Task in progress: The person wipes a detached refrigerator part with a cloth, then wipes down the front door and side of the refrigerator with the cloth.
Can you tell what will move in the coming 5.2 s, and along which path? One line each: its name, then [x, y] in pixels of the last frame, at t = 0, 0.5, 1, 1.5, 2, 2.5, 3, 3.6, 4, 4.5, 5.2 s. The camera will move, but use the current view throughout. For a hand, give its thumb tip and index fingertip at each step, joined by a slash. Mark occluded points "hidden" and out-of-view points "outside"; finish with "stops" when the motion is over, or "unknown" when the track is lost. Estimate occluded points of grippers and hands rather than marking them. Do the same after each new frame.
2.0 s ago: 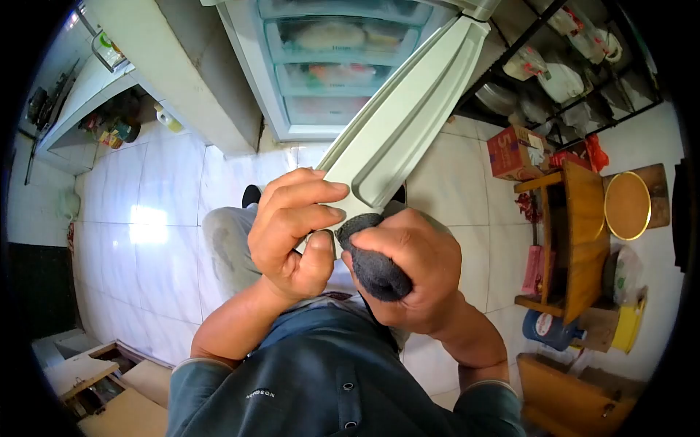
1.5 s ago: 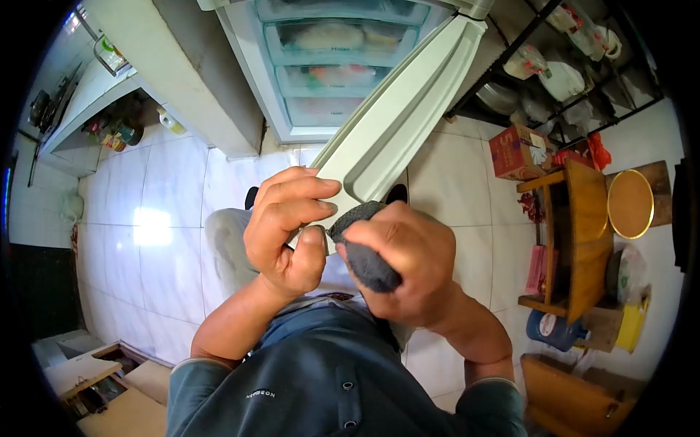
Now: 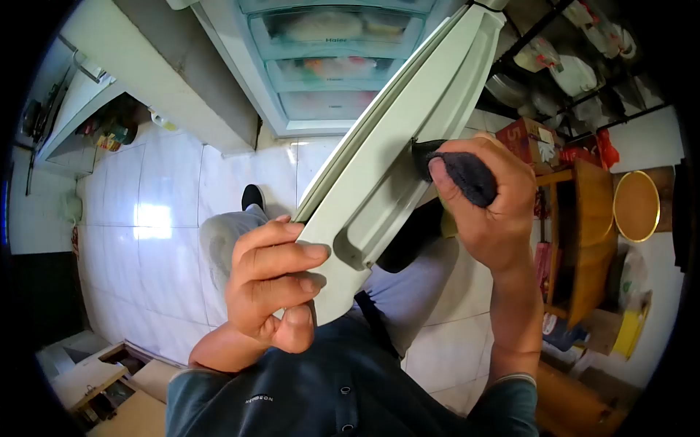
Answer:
grey and yellow cloth: [454, 180] [431, 210] [431, 184] [393, 173] [364, 104] [415, 72] [358, 100] [276, 113] [228, 54] [227, 57] [259, 113]
grey lower refrigerator door: [392, 153] [369, 147] [340, 128] [319, 75] [327, 56] [339, 57] [329, 51] stops
left hand: [303, 300]/[307, 279] [273, 289]/[279, 261] [171, 187]/[190, 155] [144, 50]/[164, 35] [160, 11]/[169, 14] [185, 4]/[176, 6] [213, 40]/[183, 38] [248, 101]/[258, 94] [207, 86]/[200, 64] [231, 116]/[223, 102] [234, 114]/[239, 114]
right hand: [424, 177]/[433, 163] [387, 212]/[397, 192] [446, 145]/[442, 139] [417, 133]/[411, 129] [413, 58]/[387, 52] [466, 50]/[446, 39] [400, 71]/[387, 60] [282, 121]/[292, 113] [233, 73]/[229, 38] [233, 62]/[228, 59] [264, 101]/[261, 95]

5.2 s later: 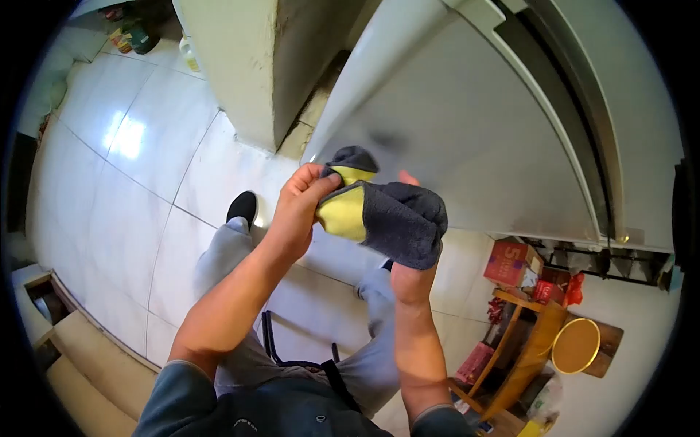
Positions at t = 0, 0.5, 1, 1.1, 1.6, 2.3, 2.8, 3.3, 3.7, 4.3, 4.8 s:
grey and yellow cloth: [381, 213] [406, 243] [430, 263] [406, 256] [289, 202] [383, 110] [446, 156] [451, 155] [455, 161] [465, 155] [422, 129]
left hand: [333, 172]/[336, 172] [361, 236]/[352, 229] [361, 294]/[360, 284] [373, 298]/[374, 283] [328, 238]/[323, 222] [415, 148]/[430, 124] [462, 177]/[481, 152] [467, 177]/[484, 148] [457, 192]/[483, 171] [491, 189]/[514, 154] [464, 155]/[464, 123]
right hand: [410, 219]/[399, 191] [422, 268]/[420, 232] [397, 295]/[408, 243] [401, 300]/[397, 248] [356, 286]/[364, 256] [356, 263]/[362, 239] [433, 234]/[437, 222] [495, 226]/[518, 208] [483, 222]/[508, 203] [557, 178]/[585, 168] [560, 178]/[580, 160]

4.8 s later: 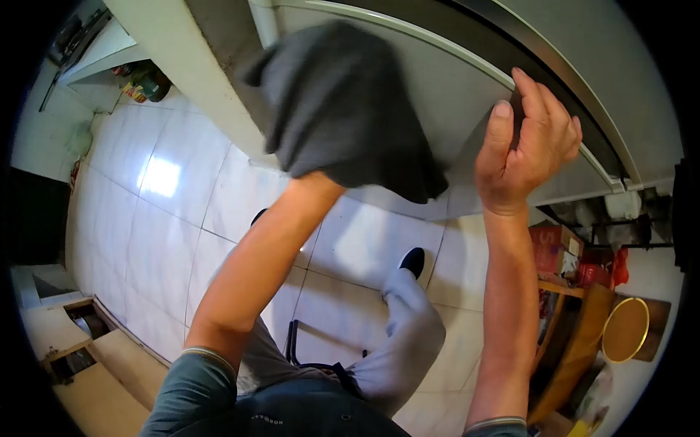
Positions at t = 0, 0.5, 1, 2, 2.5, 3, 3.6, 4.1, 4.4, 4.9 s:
grey and yellow cloth: [345, 109] [364, 108] [289, 70] [260, 43] [273, 49] [305, 5] [262, 15] [274, 10] [256, 24] [256, 10]
left hand: [395, 121]/[389, 90] [418, 101]/[409, 72] [322, 34]/[304, 21] outside [303, 5]/outside [323, 6]/outside outside outside outside outside
right hand: [497, 102]/[511, 70] [502, 106]/[510, 70] [449, 74]/[447, 37] [418, 53]/[407, 18] [343, 25]/outside [347, 29]/[297, 7] [348, 31]/[292, 11] [347, 29]/[291, 18] [356, 29]/[304, 16] [363, 38]/[312, 23]

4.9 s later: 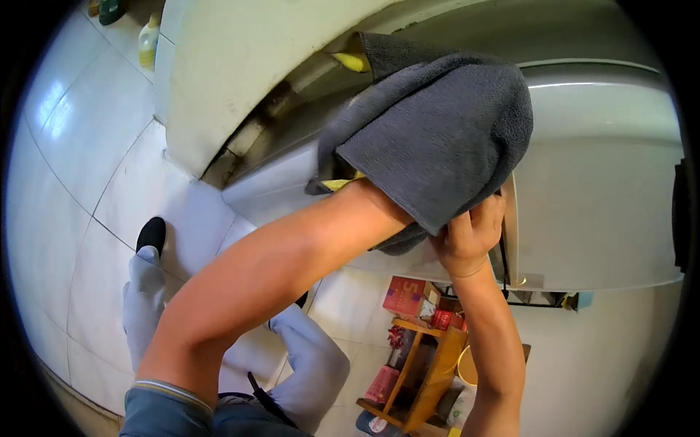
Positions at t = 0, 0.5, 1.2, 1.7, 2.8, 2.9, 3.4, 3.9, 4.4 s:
grey and yellow cloth: [432, 140] [282, 179] [247, 198] [280, 198] [259, 217] [281, 234] [307, 231] [366, 211] [342, 205]
left hand: [491, 145]/[499, 110] [312, 154]/[315, 135] [274, 196]/[256, 174] [285, 178]/[281, 173] [253, 186]/[264, 182] [280, 199]/[293, 196] [370, 226]/[369, 213] [401, 229]/[407, 209] [361, 256]/[375, 245]
right hand: [447, 200]/[441, 178] [444, 183]/[442, 168] [469, 203]/[469, 186] [469, 200]/[467, 183] [459, 193]/[457, 176] [458, 193]/[457, 176] [447, 187]/[444, 175] [444, 191]/[451, 185] [454, 193]/[469, 183]

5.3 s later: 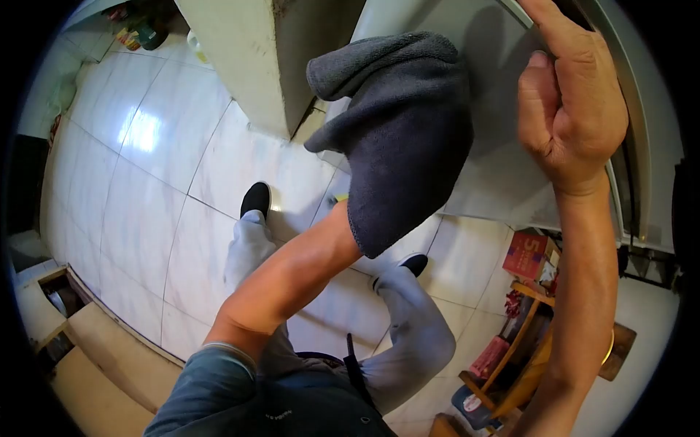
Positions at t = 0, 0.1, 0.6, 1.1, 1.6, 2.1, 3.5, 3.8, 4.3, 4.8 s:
grey and yellow cloth: [402, 131] [399, 132] [438, 141] [423, 217] [433, 227] [474, 145] [484, 138] [475, 131] [481, 123] [480, 114]
left hand: [415, 135]/[418, 119] [413, 124]/[415, 107] [497, 179]/[510, 165] [481, 214]/[477, 212] [448, 240]/[466, 220] [360, 215]/[379, 184] [366, 173]/[378, 138] [353, 171]/[369, 134] [348, 168]/[365, 134] [346, 163]/[364, 133]
right hand: [533, 59]/outside [533, 62]/outside [540, 50]/outside [398, 258]/[405, 242] [409, 214]/[433, 192] [412, 115]/[439, 96] [399, 124]/[413, 100] [395, 112]/[406, 87] [404, 104]/[413, 81] [421, 88]/[454, 64]

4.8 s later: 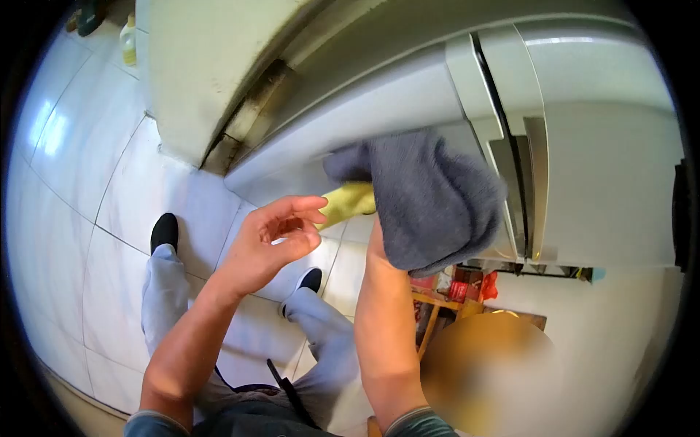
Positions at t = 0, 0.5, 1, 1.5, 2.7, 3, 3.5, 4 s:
grey and yellow cloth: [424, 199] [415, 194] [435, 224] [435, 226] [383, 193] [386, 198] [371, 200] [371, 200]
left hand: [317, 238]/[323, 203] [320, 240]/[326, 206] [331, 246]/[330, 213] [329, 248]/[332, 215] [307, 234]/[313, 198] [306, 234]/[313, 202] [306, 232]/[310, 206] [306, 233]/[310, 212]
right hand: [378, 169]/[411, 153] [374, 166]/[390, 152] [388, 194]/[397, 171] [371, 192]/[379, 170] [339, 176]/[359, 161] [335, 186]/[351, 169] [314, 177]/[328, 158] [314, 177]/[326, 165]

